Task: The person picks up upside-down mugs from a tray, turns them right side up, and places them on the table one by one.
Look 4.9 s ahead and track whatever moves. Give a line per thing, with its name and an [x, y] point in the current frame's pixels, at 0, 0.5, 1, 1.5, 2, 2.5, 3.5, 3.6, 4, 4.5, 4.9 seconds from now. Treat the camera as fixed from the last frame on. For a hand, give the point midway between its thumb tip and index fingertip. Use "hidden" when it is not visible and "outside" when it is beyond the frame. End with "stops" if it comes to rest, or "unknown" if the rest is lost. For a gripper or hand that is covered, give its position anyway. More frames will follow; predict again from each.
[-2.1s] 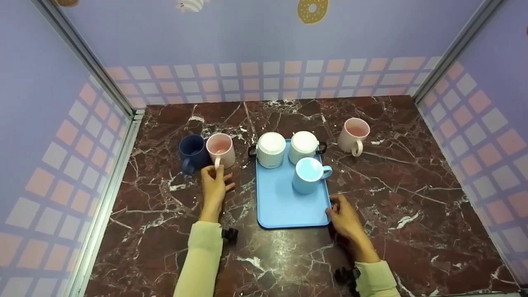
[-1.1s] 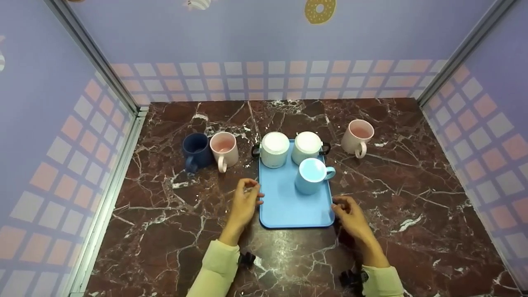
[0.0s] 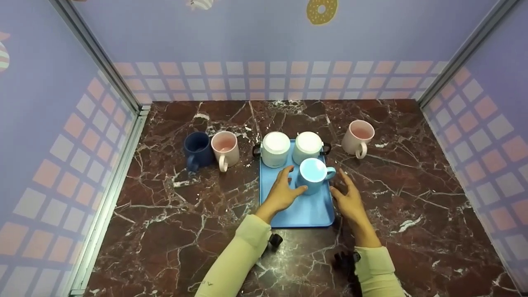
light blue mug: [312, 176] [311, 175] [312, 175] [311, 178] [305, 181] [299, 185] [295, 186] [295, 186] [295, 186] [297, 189] [297, 192]
left hand: [297, 172] [303, 172] [305, 172] [305, 176] [299, 179] [297, 182] stops
right hand: [332, 175] [327, 174] [328, 175] [327, 178] [321, 182] [317, 186] [313, 188] [313, 188] stops

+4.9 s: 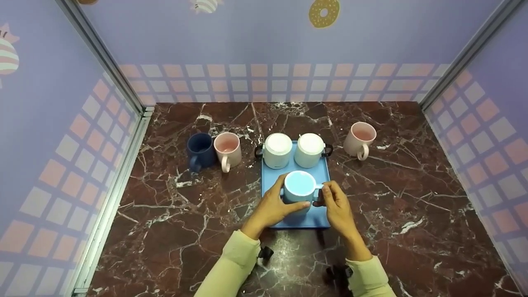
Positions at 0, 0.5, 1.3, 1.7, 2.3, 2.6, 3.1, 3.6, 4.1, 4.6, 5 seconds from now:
light blue mug: [299, 193] [297, 196] [300, 199] [300, 200] [298, 196] [298, 196] [299, 196] [299, 200] stops
left hand: [298, 185] [297, 185] [297, 196] [296, 197] [296, 194] [296, 194] [296, 191] [297, 189] [298, 181] [304, 199] [303, 199]
right hand: [318, 185] [317, 187] [318, 187] [317, 185] [314, 203] [314, 206] [316, 206] [317, 206] [317, 204] [317, 198] [315, 198]

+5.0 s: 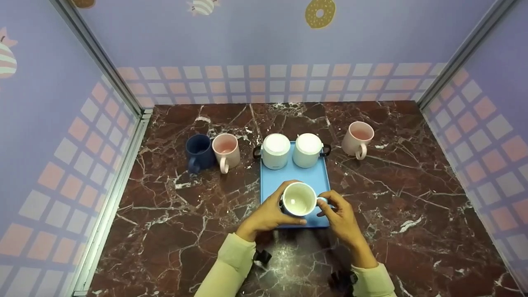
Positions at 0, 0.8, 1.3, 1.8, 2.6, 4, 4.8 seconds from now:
light blue mug: [299, 200] [300, 202] [300, 202] [300, 202] [301, 204] [304, 202] [313, 202]
left hand: [301, 199] [302, 200] [303, 200] [303, 200] [295, 202] [260, 194] [259, 196]
right hand: [313, 198] [314, 196] [315, 198] [315, 198] [316, 198] [319, 199] [326, 200]

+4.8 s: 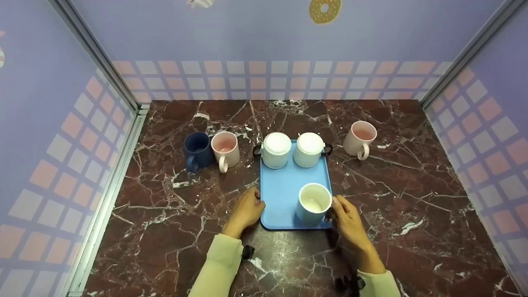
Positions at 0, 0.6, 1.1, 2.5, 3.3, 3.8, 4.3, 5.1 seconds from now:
light blue mug: [314, 204] [340, 191] [366, 183] [394, 156] [389, 143] [387, 140] stops
right hand: [327, 201] [354, 194] [376, 193] [400, 165] [392, 150] [388, 146] stops

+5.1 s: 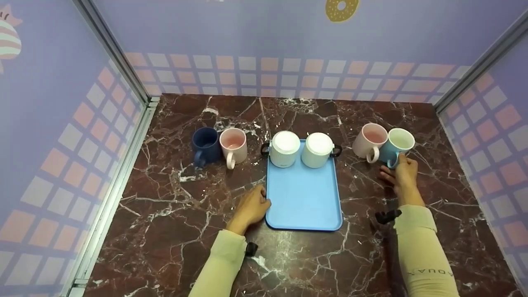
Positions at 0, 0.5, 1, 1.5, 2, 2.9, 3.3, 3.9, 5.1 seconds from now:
left hand: [264, 194] [264, 194] [265, 192] [265, 192] [262, 186] [262, 157] [261, 149] [264, 147] [271, 162]
right hand: [398, 153] [395, 162] [378, 175] [360, 186] [343, 187] [308, 170] [298, 168] [291, 165] [296, 171]

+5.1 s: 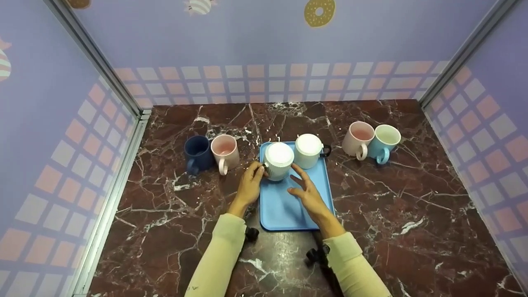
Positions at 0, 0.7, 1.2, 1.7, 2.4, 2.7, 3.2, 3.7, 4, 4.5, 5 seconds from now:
white ribbed mug with black handle: [278, 161] [285, 173] [288, 183] [290, 188] [289, 190] [289, 190] [290, 191] [292, 191] stops
left hand: [262, 166] [264, 176] [265, 182] [264, 184] [263, 185] [263, 185] [266, 183] [266, 181] [269, 192] [272, 197] [275, 200]
right hand: [287, 172] [290, 177] [287, 183] [286, 186] [283, 188] [284, 188] [285, 188] [287, 185] [289, 186] [290, 185] [298, 178]

